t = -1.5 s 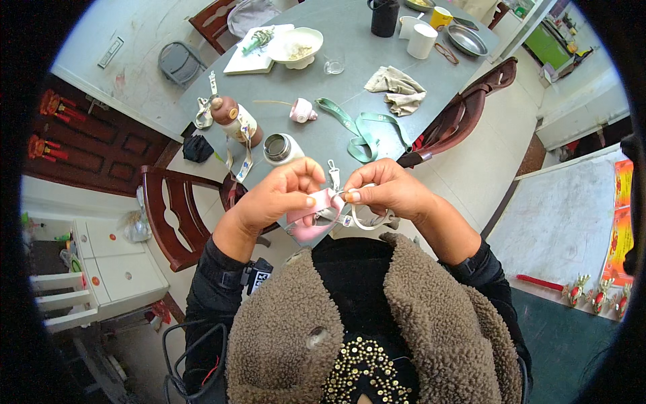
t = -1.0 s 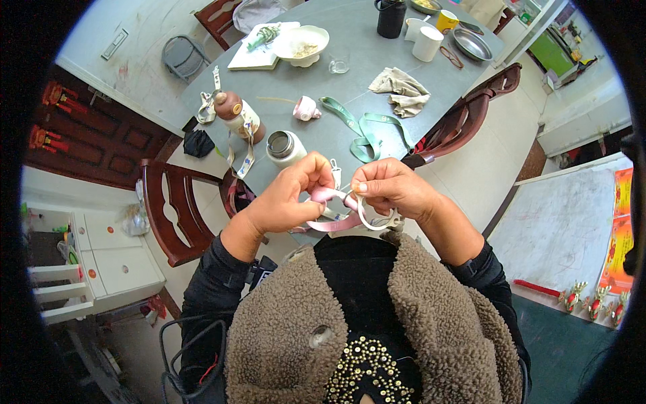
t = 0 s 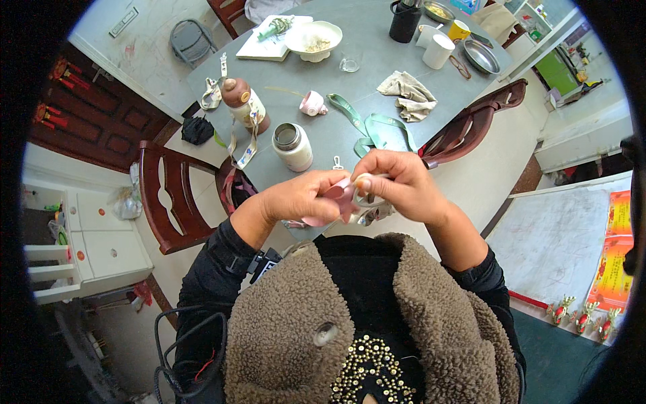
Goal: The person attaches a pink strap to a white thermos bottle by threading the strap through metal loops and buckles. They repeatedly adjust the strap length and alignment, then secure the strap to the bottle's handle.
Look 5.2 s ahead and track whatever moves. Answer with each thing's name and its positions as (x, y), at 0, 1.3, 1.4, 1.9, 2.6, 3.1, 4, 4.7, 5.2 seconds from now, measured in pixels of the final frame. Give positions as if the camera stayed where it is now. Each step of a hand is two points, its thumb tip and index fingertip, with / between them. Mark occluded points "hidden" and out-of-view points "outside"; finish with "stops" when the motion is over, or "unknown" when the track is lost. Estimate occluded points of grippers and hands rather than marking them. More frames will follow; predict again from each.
pink strap with white ring: (338, 202) (263, 153) (267, 159) (262, 175) (273, 199) (262, 198) (327, 218) (315, 224) (314, 222)
beige patterned strap with clips: (371, 214) (359, 219) (363, 215) (382, 210) (390, 229) (381, 229) (382, 242) (360, 221) (356, 234)
left hand: (349, 218)/(360, 199) (105, 174)/(109, 160) (105, 179)/(108, 170) (126, 191)/(132, 173) (138, 202)/(143, 188) (169, 196)/(175, 191) (329, 197)/(319, 193) (307, 204)/(291, 198) (303, 199)/(284, 195)
right hand: (362, 183)/(357, 180) (382, 158)/(378, 155) (383, 158)/(378, 156) (389, 164)/(381, 157) (387, 185)/(388, 192) (372, 187)/(371, 192) (377, 215)/(364, 220) (366, 230)/(360, 218) (369, 236)/(374, 242)

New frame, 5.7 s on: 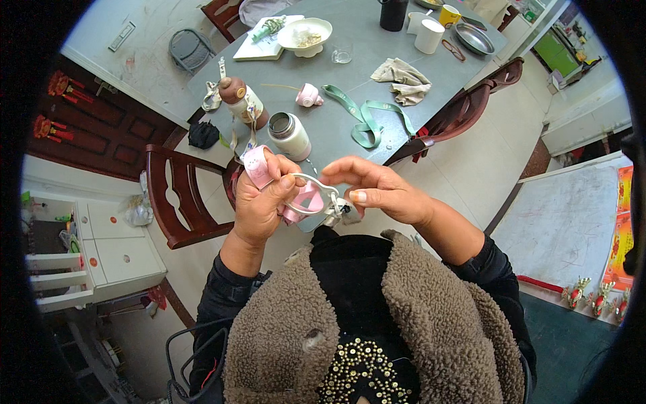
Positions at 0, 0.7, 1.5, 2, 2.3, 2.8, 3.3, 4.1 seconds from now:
pink strap with white ring: (300, 202) (301, 192) (320, 196) (320, 193) (324, 189) (305, 167) (309, 182) (274, 182)
beige patterned strap with clips: (346, 211) (355, 203) (352, 189) (350, 182) (350, 180) (344, 176) (348, 183) (385, 103)
left hand: (290, 176)/(274, 174) (287, 170)/(273, 169) (332, 179)/(336, 180) (330, 173)/(333, 177) (331, 169)/(335, 172) (331, 174)/(331, 167) (329, 188)/(329, 178) (279, 164)/(281, 171)
right hand: (353, 195)/(328, 173) (348, 192)/(345, 180) (356, 186)/(348, 174) (356, 184)/(354, 169) (356, 181)/(355, 168) (350, 176)/(351, 166) (344, 174)/(342, 182) (390, 27)/(384, 30)

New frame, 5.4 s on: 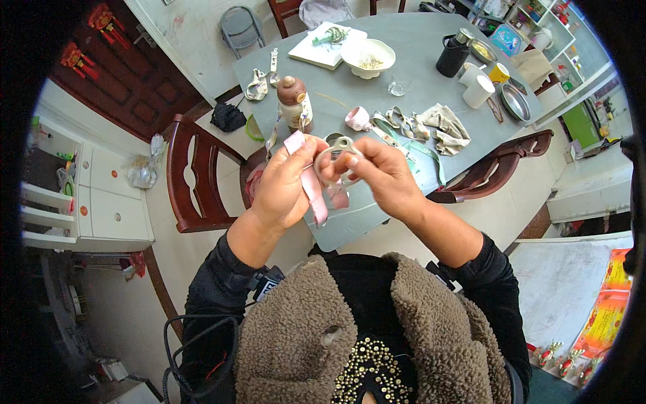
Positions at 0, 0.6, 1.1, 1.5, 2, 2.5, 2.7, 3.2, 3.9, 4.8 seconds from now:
pink strap with white ring: (315, 194) (351, 225) (371, 260) (349, 253) (335, 237) (337, 235) (341, 250) (339, 233) (347, 221) (354, 208)
left hand: (304, 138)/(320, 145) (294, 155)/(318, 159) (369, 245)/(379, 229) (331, 205)/(329, 212) (328, 218)/(326, 213) (334, 224)/(333, 219) (331, 214)/(334, 212) (334, 212)/(334, 212) (341, 212)/(343, 208) (338, 213)/(345, 213)
right hand: (351, 160)/(344, 167) (382, 231)/(371, 243) (380, 270)/(379, 264) (378, 225)/(371, 238) (345, 235)/(343, 217) (349, 233)/(347, 225) (347, 233)/(346, 226) (345, 227)/(349, 218) (345, 225)/(350, 221) (356, 215)/(362, 211)

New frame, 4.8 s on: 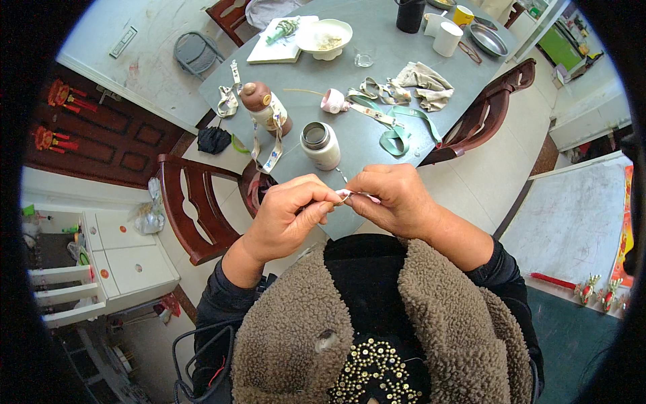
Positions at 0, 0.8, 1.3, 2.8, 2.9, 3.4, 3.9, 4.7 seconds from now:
pink strap with white ring: (345, 195) (347, 195) (350, 203) (355, 232) (355, 233) (357, 232) (365, 232) (351, 233)
left hand: (329, 205)/(337, 203) (334, 207)/(341, 203) (317, 190)/(320, 191) (325, 216)/(324, 213) (325, 217)/(325, 214) (324, 220)/(326, 216) (330, 221)/(329, 215) (335, 228)/(335, 221)
right hand: (350, 201)/(356, 195) (348, 200)/(353, 198) (367, 184)/(355, 172) (357, 215)/(357, 219) (354, 211)/(355, 218) (347, 215)/(355, 221) (347, 218)/(354, 221) (351, 224)/(354, 221)

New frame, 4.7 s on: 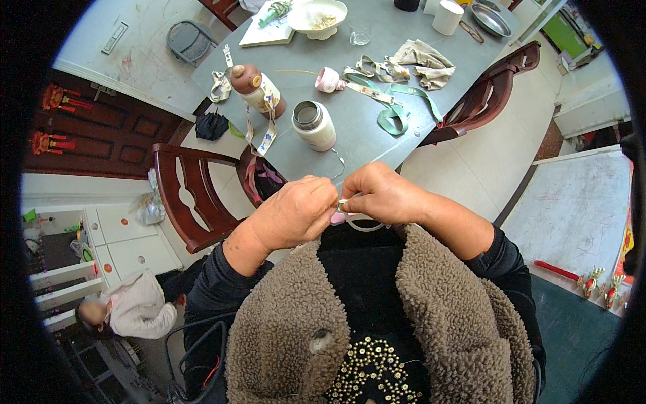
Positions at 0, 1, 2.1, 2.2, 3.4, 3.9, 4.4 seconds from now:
pink strap with white ring: (345, 216) (340, 216) (354, 180) (353, 180) (359, 200) (345, 189) (362, 157)
left hand: (328, 211)/(328, 204) (324, 204)/(322, 199) (336, 172)/(330, 163) (337, 174)/(331, 161) (337, 158)/(332, 162) (346, 156)/(343, 161) (349, 150)/(345, 161)
right hand: (345, 207)/(349, 204) (342, 200)/(346, 195) (343, 173)/(341, 171) (342, 172)/(339, 170) (354, 170)/(368, 160) (363, 171)/(371, 163) (368, 161)/(382, 158)

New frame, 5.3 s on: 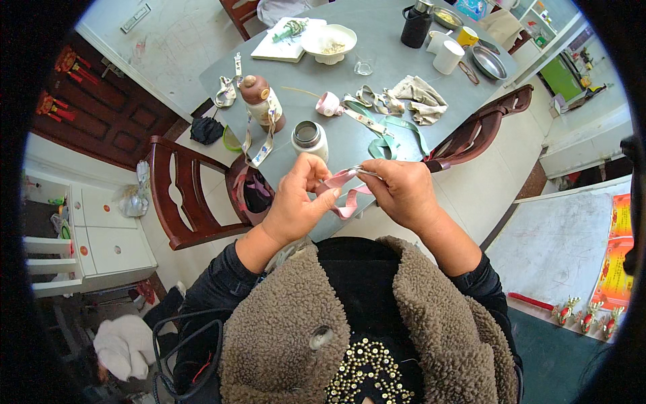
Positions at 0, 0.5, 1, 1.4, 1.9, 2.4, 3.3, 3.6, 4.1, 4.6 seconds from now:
pink strap with white ring: (346, 202) (340, 207) (336, 200) (335, 216) (341, 219) (339, 217) (326, 214) (330, 229) (329, 222) (336, 217)
left hand: (332, 189)/(331, 172) (333, 189)/(330, 183) (330, 190)/(333, 182) (336, 191)/(336, 184) (331, 184)/(332, 195) (330, 180)/(332, 186) (332, 198)/(325, 210) (333, 196)/(329, 209) (319, 179)/(322, 188) (320, 214)/(325, 208)
right hand: (365, 178)/(366, 168) (358, 182)/(365, 179) (356, 186)/(364, 184) (357, 193)/(360, 194) (348, 199)/(362, 196) (344, 194)/(360, 193) (354, 211)/(359, 211) (345, 214)/(357, 208) (341, 200)/(352, 194) (360, 201)/(364, 197)

